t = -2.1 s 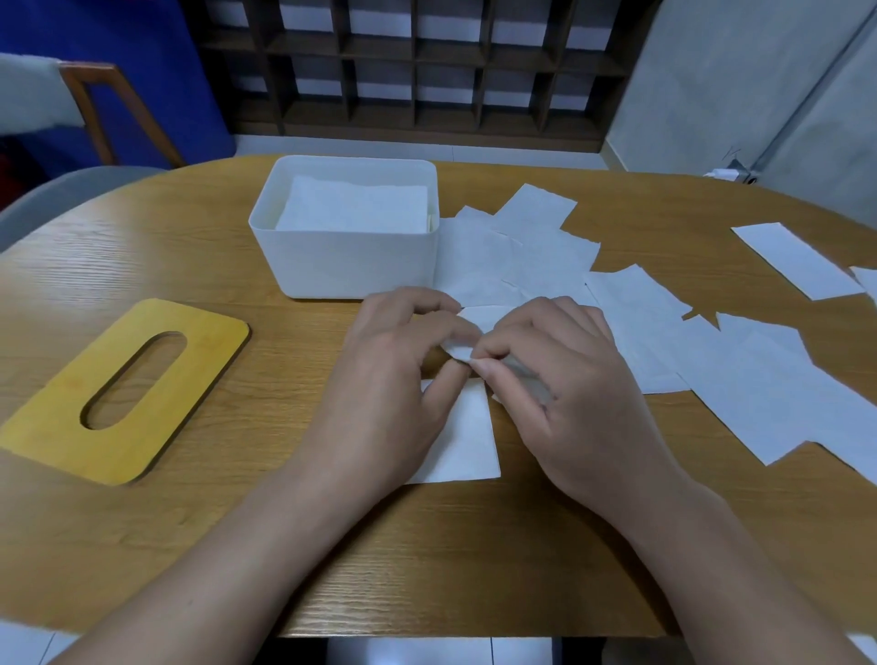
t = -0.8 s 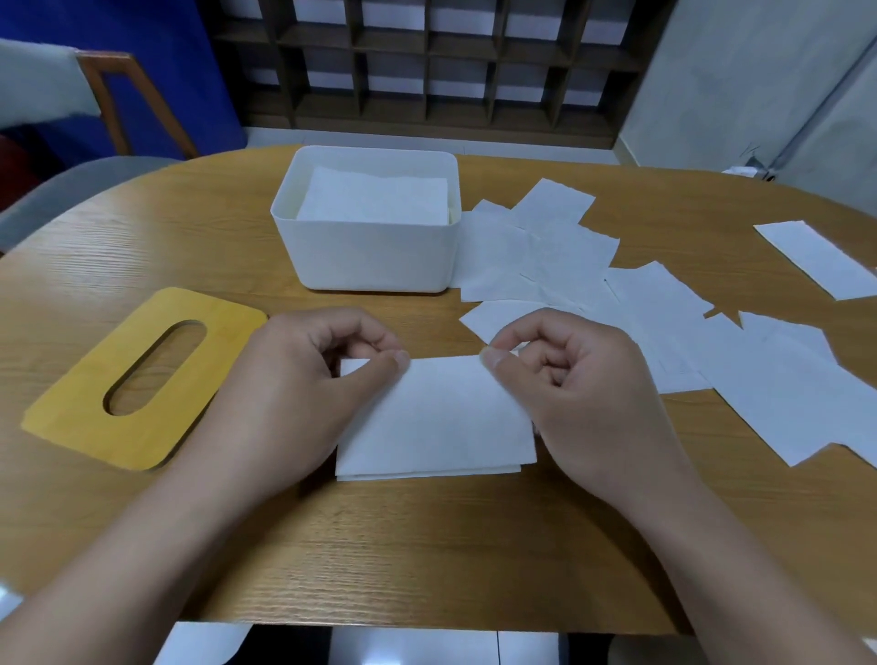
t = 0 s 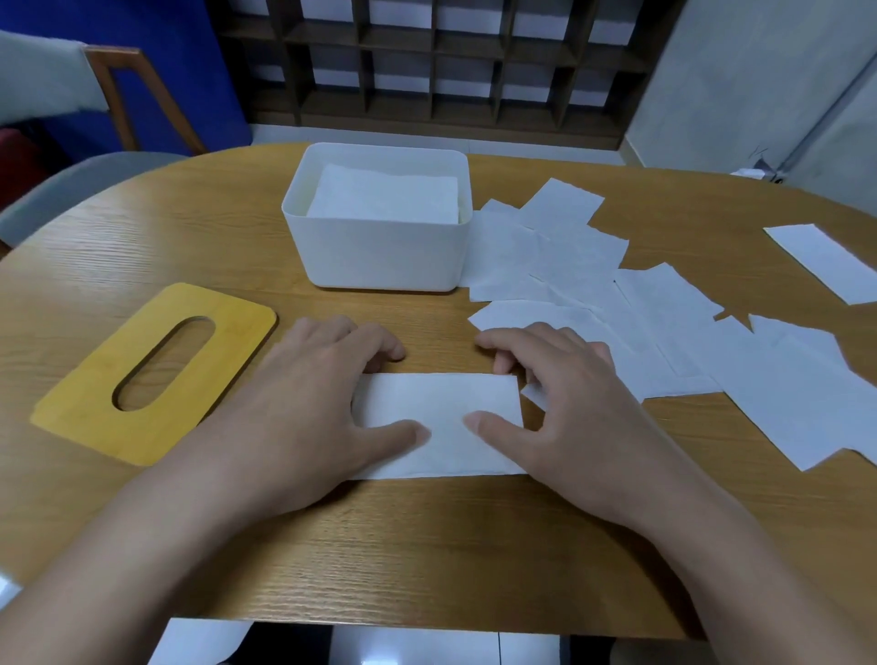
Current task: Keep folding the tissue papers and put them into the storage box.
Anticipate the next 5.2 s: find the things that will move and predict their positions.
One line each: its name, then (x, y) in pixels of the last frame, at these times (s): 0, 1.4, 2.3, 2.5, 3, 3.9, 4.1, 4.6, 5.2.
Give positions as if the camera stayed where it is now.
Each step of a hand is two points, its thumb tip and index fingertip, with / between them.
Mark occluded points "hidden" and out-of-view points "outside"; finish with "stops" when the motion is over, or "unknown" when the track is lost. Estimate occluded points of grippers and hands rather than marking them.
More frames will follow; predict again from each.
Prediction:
white tissue paper: (438, 424) (434, 353) (426, 365) (398, 269) (399, 197) (389, 195) stops
small stack of white tissues: (438, 429) (412, 355) (390, 346) (340, 202) (379, 159) hidden hidden hidden hidden
white tissue paper: hidden hidden hidden hidden hidden (567, 327) (567, 327) (567, 327) (572, 348)
left hand: (433, 431)/(411, 356) (392, 368)/(368, 268) (380, 332)/(353, 250) (337, 231)/(303, 184) (339, 174)/(352, 185) (507, 334)/(528, 340) (506, 346)/(529, 344) (496, 361)/(523, 332) (505, 350)/(521, 342)
right hand: (473, 411)/(476, 345) (454, 360)/(476, 315) (484, 364)/(494, 336) (469, 266)/(498, 205) (443, 179)/(443, 176) (541, 328)/(539, 335) (554, 356)/(559, 366) (554, 377)/(564, 373) (559, 366)/(558, 374)

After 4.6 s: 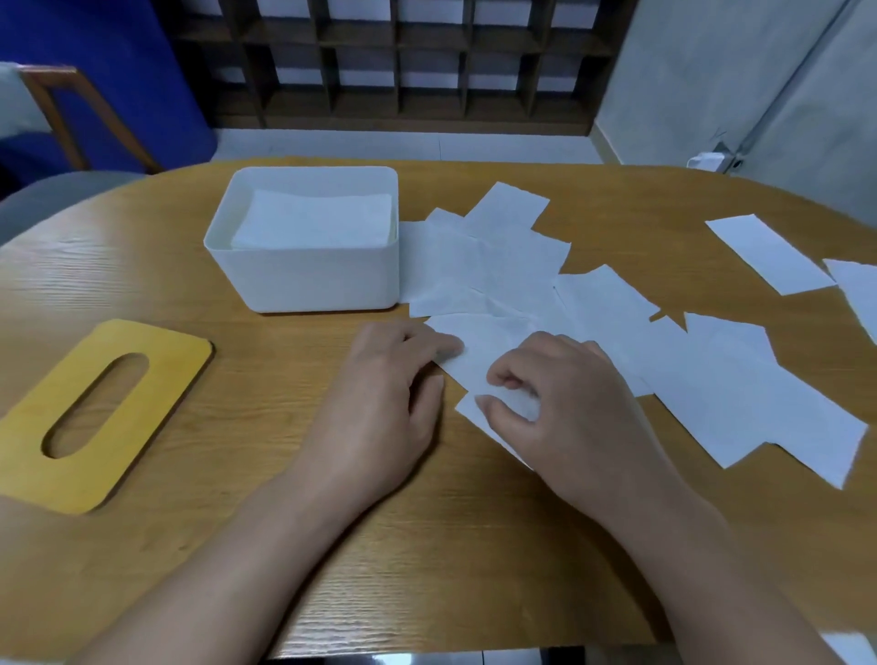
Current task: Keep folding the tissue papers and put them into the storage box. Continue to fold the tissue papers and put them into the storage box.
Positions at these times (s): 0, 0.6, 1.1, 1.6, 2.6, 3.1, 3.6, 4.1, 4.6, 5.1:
white tissue paper: (491, 357) (488, 371) (467, 384) (354, 430) (318, 436) stops
white tissue paper: hidden hidden hidden (482, 369) (482, 369) (490, 390) (448, 386) (427, 374) (411, 396) (385, 415)
left hand: (431, 380)/(456, 349) (434, 371)/(449, 361) (402, 360)/(409, 366) (358, 379)/(353, 395) (407, 396)/(435, 385) (427, 369)/(455, 365) (402, 328)/(412, 340) (399, 361)/(432, 362) (375, 378)/(396, 334) (315, 373)/(349, 375)
right hand: (484, 394)/(495, 388) (480, 387)/(481, 394) (436, 460)/(449, 354) (415, 402)/(416, 360) (440, 408)/(462, 401) (449, 406)/(463, 408) (476, 368)/(475, 354) (489, 347)/(481, 331) (481, 358)/(452, 342) (498, 362)/(459, 381)

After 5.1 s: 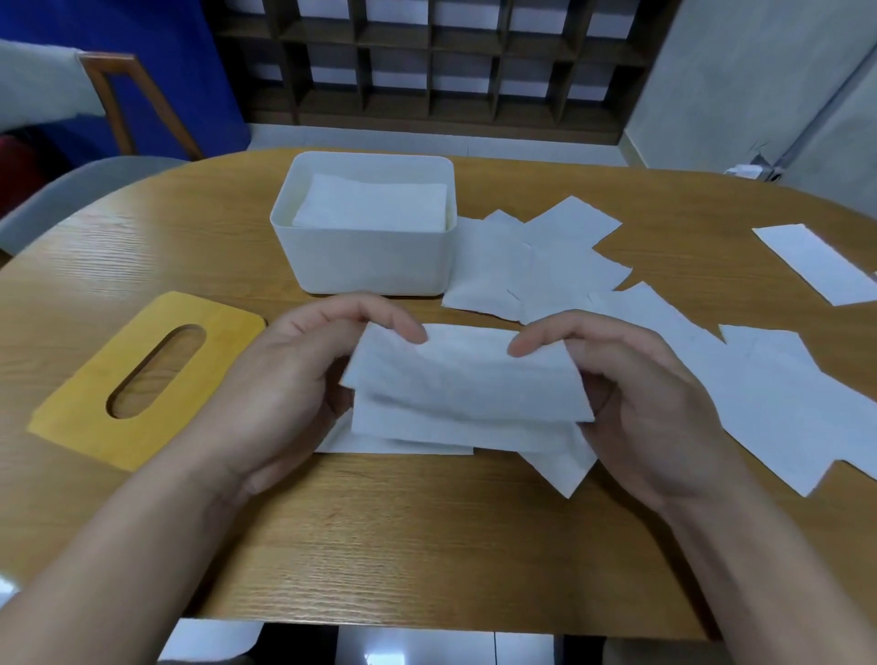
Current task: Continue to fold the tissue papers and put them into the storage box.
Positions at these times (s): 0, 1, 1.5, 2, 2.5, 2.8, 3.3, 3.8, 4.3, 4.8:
white tissue paper: (466, 384) (374, 414) (374, 429) (374, 429) (374, 429) (374, 429) (374, 429) hidden hidden hidden
white tissue paper: (565, 463) (565, 463) (565, 463) (597, 421) (535, 412) (498, 434) (374, 395) (371, 414) (383, 419) (453, 334)
left hand: (374, 349)/(409, 353) (349, 369)/(343, 340) (449, 376)/(456, 377) (508, 376)/(518, 393) (498, 363)/(505, 336) (445, 382)/(485, 356) (338, 348)/(346, 335) (359, 400)/(349, 341) (380, 438)/(346, 399) (423, 336)/(408, 319)
right hand: (560, 347)/(521, 363) (438, 369)/(452, 330) (494, 406)/(501, 384) (541, 397)/(544, 410) (547, 377)/(526, 361) (509, 380)/(511, 308) (456, 368)/(455, 347) (442, 386)/(454, 332) (413, 430)/(442, 413) (489, 348)/(513, 278)

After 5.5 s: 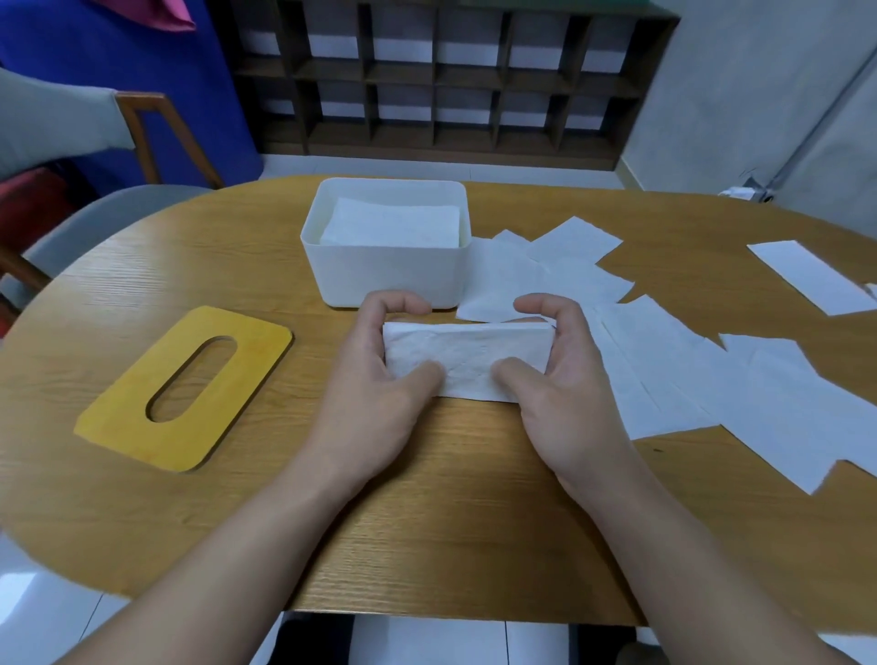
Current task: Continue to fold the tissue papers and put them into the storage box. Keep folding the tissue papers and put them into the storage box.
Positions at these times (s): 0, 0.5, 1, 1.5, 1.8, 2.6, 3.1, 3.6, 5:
white tissue paper: (469, 359) (463, 350) (455, 301) (415, 170) (400, 220) (389, 225) stops
white tissue paper: (651, 400) (651, 400) (651, 400) (651, 400) (651, 400) (651, 400) (651, 400) (650, 389) (558, 412)
left hand: (436, 372)/(429, 316) (413, 350)/(387, 288) (392, 302)/(391, 295) (356, 201)/(355, 162) (349, 200)/(346, 192) (470, 248)/(479, 245) (573, 364)/(586, 350) (598, 383)/(582, 390) (541, 372)/(552, 360)
right hand: (500, 362)/(517, 304) (505, 336)/(502, 323) (508, 329)/(532, 305) (459, 186)/(463, 172) (441, 205)/(442, 218) (491, 245)/(496, 230) (605, 351)/(614, 333) (640, 359)/(634, 342) (589, 377)/(592, 377)

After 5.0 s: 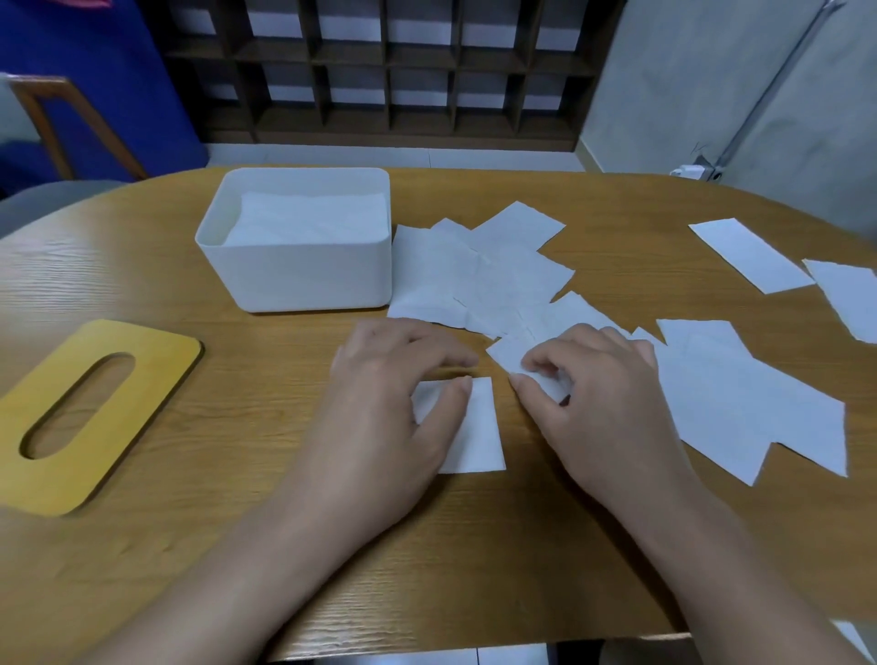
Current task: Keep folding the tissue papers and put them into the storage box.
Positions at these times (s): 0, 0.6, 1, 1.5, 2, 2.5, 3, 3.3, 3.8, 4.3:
white tissue paper: (545, 363) (556, 367) (526, 331) (411, 396) (382, 437) (478, 437) (481, 439) (481, 439) hidden hidden
white tissue paper: (575, 315) (575, 315) (575, 315) (575, 315) (575, 315) (555, 346) (520, 372) (501, 359) (456, 420) (456, 430)
left hand: (462, 376)/(475, 361) (476, 373)/(495, 323) (458, 325)/(467, 340) (386, 353)/(385, 352) (381, 395)/(384, 373) (490, 428)/(488, 382) (454, 385)/(469, 321) (442, 350)/(451, 346) (417, 381)/(422, 357) (441, 434)/(416, 359)
right hand: (524, 373)/(527, 373) (550, 350)/(537, 355) (608, 299)/(573, 293) (478, 349)/(485, 316) (435, 389)/(456, 350) (535, 364)/(548, 358) (528, 375)/(522, 381) (506, 386)/(512, 349) (503, 384)/(511, 362) (477, 423)/(485, 355)

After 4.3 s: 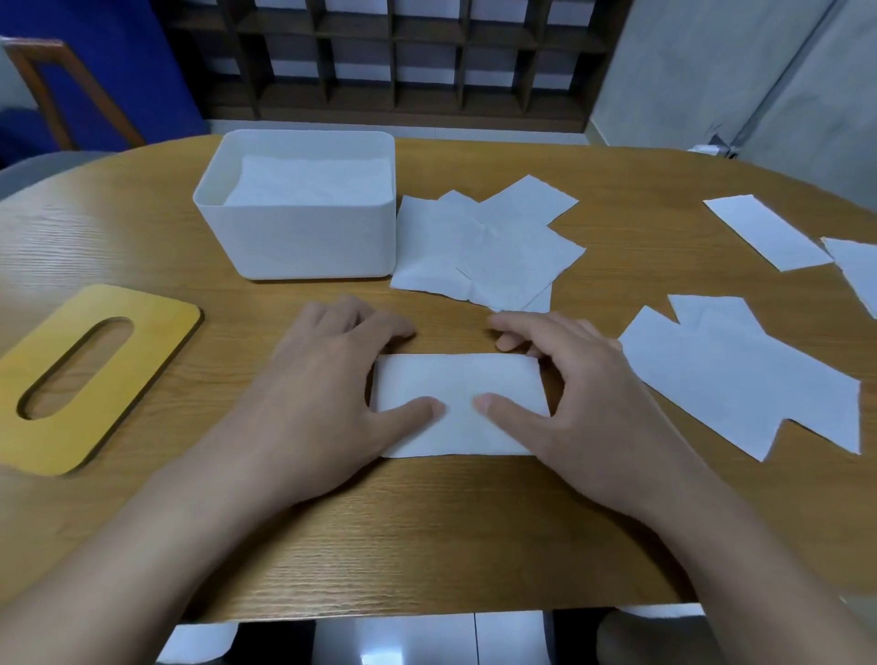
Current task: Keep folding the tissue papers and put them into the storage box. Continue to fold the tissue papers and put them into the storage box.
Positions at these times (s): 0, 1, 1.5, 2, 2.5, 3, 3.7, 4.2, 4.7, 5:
white tissue paper: (459, 403) (464, 329) (459, 335) (455, 337) (449, 335) (442, 291) (286, 148) (306, 159) stops
pile of loose white tissues: (485, 247) (485, 247) (485, 247) (485, 247) (485, 247) (485, 247) (485, 247) (485, 247) (492, 252) (511, 284)
left hand: (445, 402)/(420, 327) (431, 339)/(405, 310) (428, 339)/(409, 289) (437, 341)/(420, 271) (423, 334)/(408, 298) (389, 302)/(345, 254) (257, 156)/(263, 164) (293, 151)/(308, 161) (448, 296)/(458, 271) (467, 333)/(465, 309)
right hand: (482, 391)/(491, 324) (495, 329)/(533, 257) (497, 297)/(521, 256) (531, 290)/(517, 260) (480, 353)/(502, 287) (511, 301)/(536, 269) (358, 159)/(358, 180) (388, 162)/(377, 168) (494, 314)/(491, 297) (524, 338)/(524, 319)

